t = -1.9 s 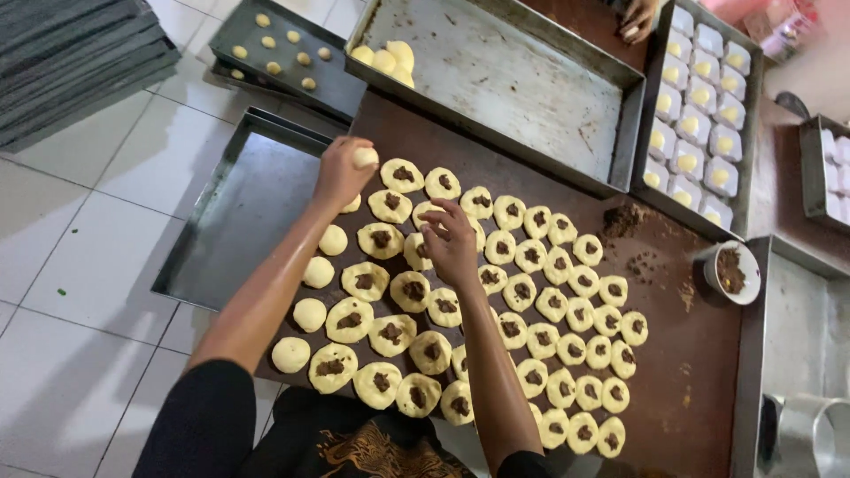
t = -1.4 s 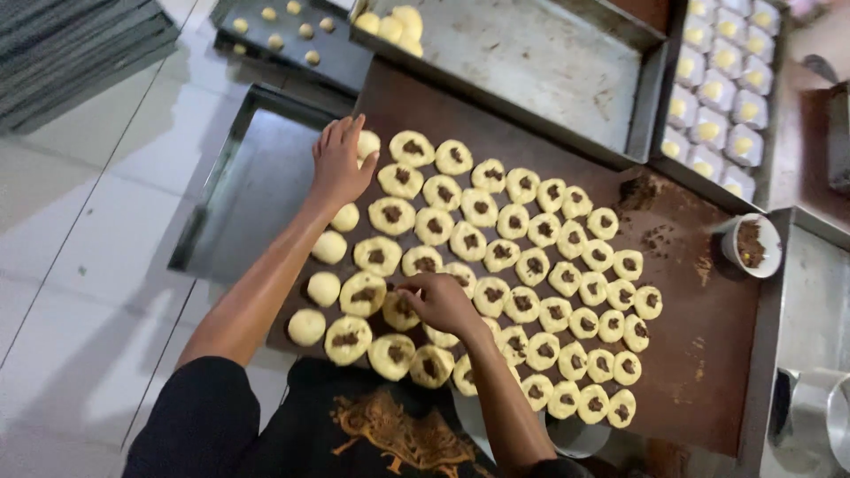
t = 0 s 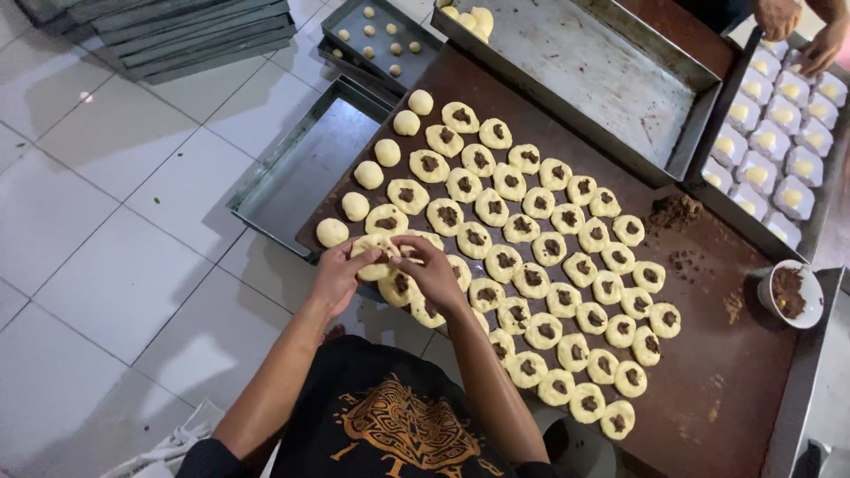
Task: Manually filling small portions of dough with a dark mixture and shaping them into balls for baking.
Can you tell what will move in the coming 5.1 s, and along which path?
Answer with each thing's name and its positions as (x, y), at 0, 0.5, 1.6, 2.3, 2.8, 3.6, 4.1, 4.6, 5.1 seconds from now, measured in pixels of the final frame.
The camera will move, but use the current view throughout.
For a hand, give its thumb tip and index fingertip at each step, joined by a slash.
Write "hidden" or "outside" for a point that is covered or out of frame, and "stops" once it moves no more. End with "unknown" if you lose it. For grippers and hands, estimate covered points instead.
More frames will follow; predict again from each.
dough piece with dark filling: (373, 255) (378, 242) (389, 237) (416, 249) (411, 253) (380, 241) (367, 232) stops
left hand: (373, 248)/(380, 240) (364, 230)/(390, 233) (384, 232)/(398, 223) (398, 230)/(423, 224) (394, 227)/(416, 230) (374, 227)/(390, 215) (368, 224)/(386, 213) (377, 224)/(393, 211) (368, 220)/(384, 210)
right hand: (392, 260)/(392, 248) (384, 265)/(387, 254) (405, 254)/(409, 243) (415, 260)/(424, 247) (416, 259)/(423, 248) (393, 254)/(398, 238) (387, 246)/(389, 228) stops

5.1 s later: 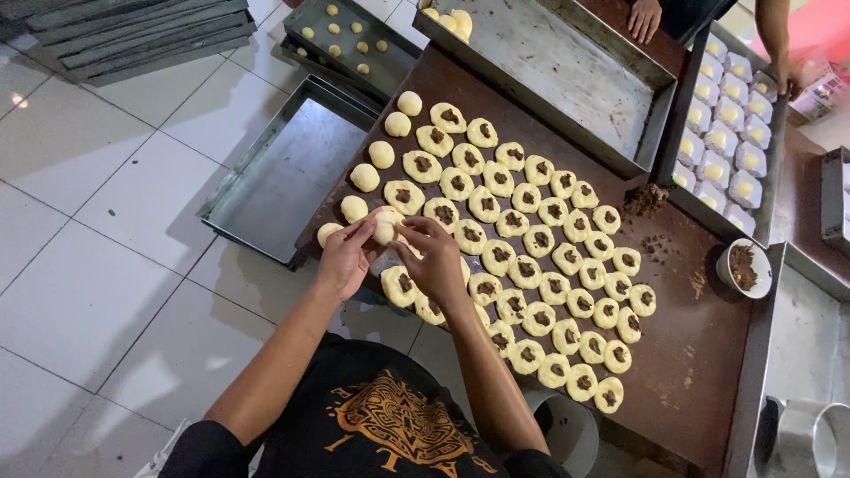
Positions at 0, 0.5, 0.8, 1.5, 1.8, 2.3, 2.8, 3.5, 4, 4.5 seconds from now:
dough piece with dark filling: (384, 230) (379, 233) (380, 238) (365, 256) stops
dough piece with dark filling: (386, 215) (386, 215) (386, 215) (386, 215) (381, 227) (385, 225) (380, 223) (420, 223) (420, 213) (415, 225)
left hand: (369, 221)/(384, 209) (365, 225)/(377, 212) (362, 228)/(380, 222) (368, 267)/(364, 244) (346, 256)/(342, 240) (366, 250)/(364, 232) (379, 212)/(393, 214) (400, 212)/(415, 208) (389, 214)/(397, 205) (385, 218)/(399, 216)
right hand: (397, 240)/(397, 227) (394, 240)/(394, 230) (386, 249)/(386, 245) (382, 231)/(398, 225) (376, 230)/(402, 208) (386, 234)/(395, 225) (399, 231)/(396, 223) (427, 233)/(431, 218) (427, 234)/(427, 214) (425, 233)/(422, 224)

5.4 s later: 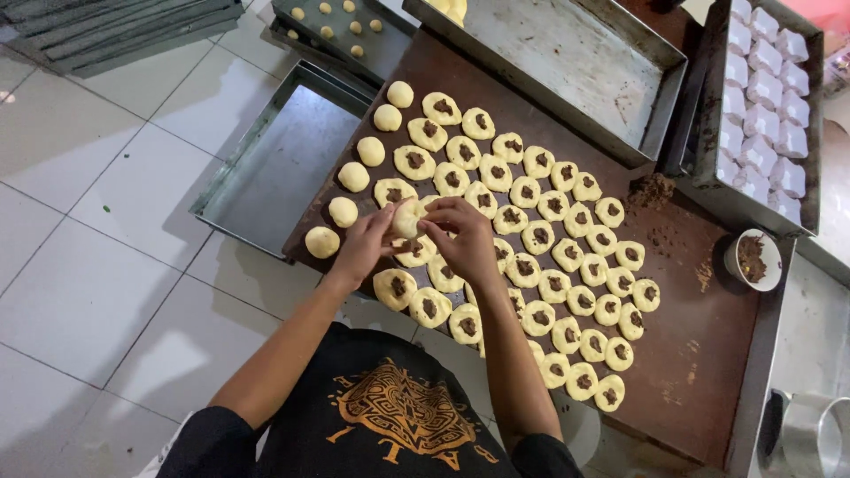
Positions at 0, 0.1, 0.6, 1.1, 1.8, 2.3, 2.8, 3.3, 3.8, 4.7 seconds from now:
dough piece with dark filling: (406, 218) (408, 216) (423, 224) (451, 216) (449, 217) (415, 214) (401, 208) (406, 203) (406, 205) (391, 215)
left hand: (389, 208)/(409, 204) (392, 209)/(412, 196) (400, 211)/(424, 204) (427, 205)/(444, 196) (429, 217)/(430, 198) (395, 208)/(411, 194) (382, 194)/(405, 182) (397, 205)/(405, 181) (399, 200)/(404, 181) (379, 214)/(387, 197)
right hand: (419, 225)/(421, 213) (419, 223)/(422, 212) (431, 230)/(436, 216) (462, 228)/(463, 218) (460, 223)/(458, 215) (426, 223)/(426, 215) (413, 221)/(411, 212) (415, 214)/(415, 205) (416, 210)/(416, 201) (406, 218)/(403, 211)

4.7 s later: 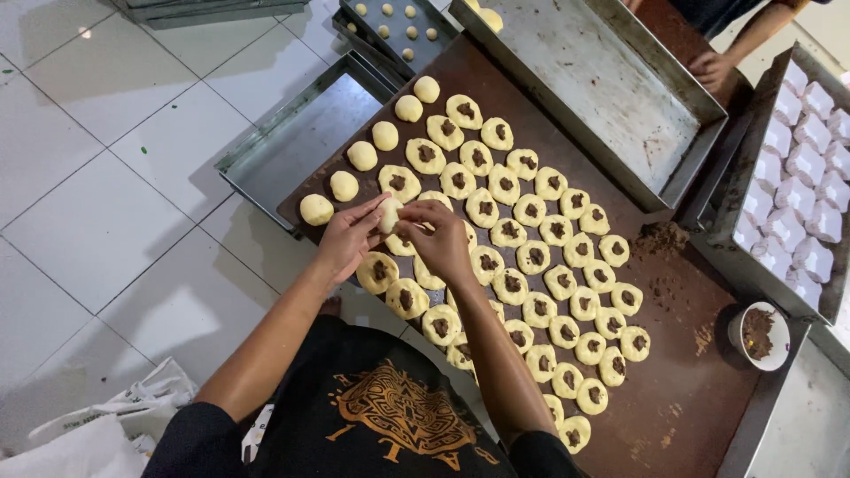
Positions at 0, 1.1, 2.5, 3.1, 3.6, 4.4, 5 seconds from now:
dough piece with dark filling: (388, 215) (383, 236) (391, 220) stops
dough piece with dark filling: (398, 182) (399, 204) (433, 193) (454, 203) (454, 206) (444, 214) (437, 211)
left hand: (378, 211)/(391, 197) (399, 251)/(381, 220) (414, 192)/(427, 187) (432, 191)/(447, 194) (428, 187)/(450, 190) (429, 203)/(445, 198) (426, 207)/(435, 194)
right hand: (403, 222)/(402, 215) (399, 206)/(414, 202) (438, 221)/(443, 208) (461, 222)/(466, 207) (464, 217)/(462, 206) (448, 223)/(447, 218) (444, 217)/(444, 212)

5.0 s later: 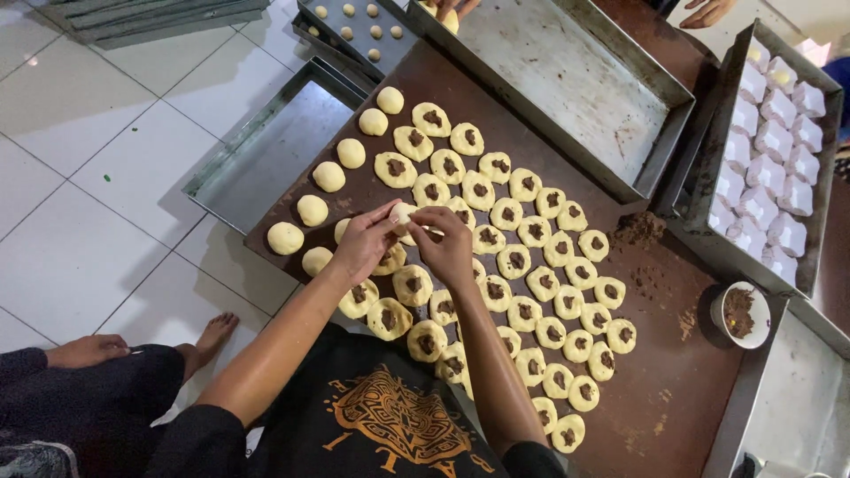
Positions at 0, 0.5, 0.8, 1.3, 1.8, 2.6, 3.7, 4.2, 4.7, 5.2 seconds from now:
dough piece with dark filling: (402, 218) (393, 222) (389, 222) (387, 224) (389, 227) (381, 220) (382, 218) (378, 208) (374, 197) (374, 197)
dough piece with dark filling: (394, 169) (394, 169) (394, 169) (394, 169) (394, 169) (394, 169) (401, 188) (403, 202) (410, 197) (413, 198)
left hand: (393, 215)/(402, 200) (381, 213)/(396, 205) (381, 209)/(399, 202) (378, 215)/(396, 206) (382, 218)/(397, 211) (382, 213)/(386, 199) (383, 231)/(382, 209) (400, 196)/(406, 191) (394, 187)/(407, 180) (396, 199)/(412, 181)
right hand: (411, 223)/(411, 218) (407, 230)/(408, 220) (403, 228)/(404, 222) (399, 233)/(400, 226) (402, 235)/(399, 229) (400, 225)/(404, 217) (396, 185)/(415, 175) (423, 206)/(421, 191) (414, 216)/(419, 200) (413, 206)/(417, 200)

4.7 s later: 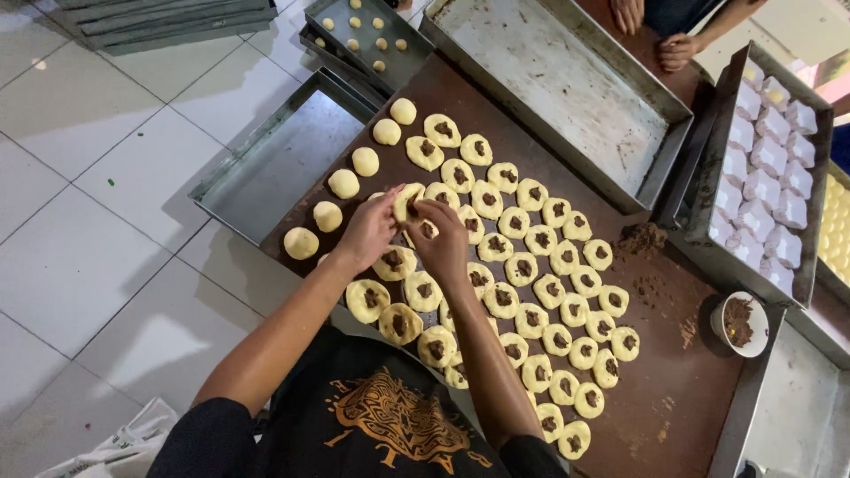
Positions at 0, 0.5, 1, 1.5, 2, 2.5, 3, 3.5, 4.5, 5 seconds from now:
dough piece with dark filling: (409, 203) (412, 203) (411, 208) (408, 206) (401, 216) (391, 218) (394, 217) (393, 218) (396, 210) (388, 203)
left hand: (393, 193)/(405, 187) (395, 205)/(411, 188) (402, 206)/(415, 201) (394, 203)/(408, 194) (385, 203)/(402, 206) (373, 193)/(405, 189) (383, 197)/(407, 193) (387, 216)/(400, 202) (382, 203)/(399, 189) (372, 201)/(390, 186)
right hand: (412, 222)/(417, 206) (412, 211)/(416, 205) (427, 205)/(429, 195) (423, 221)/(429, 215) (416, 224)/(415, 216) (402, 228)/(405, 221) (400, 230)/(405, 222) (401, 227)/(410, 220) (403, 220)/(407, 213) (397, 213)/(400, 212)

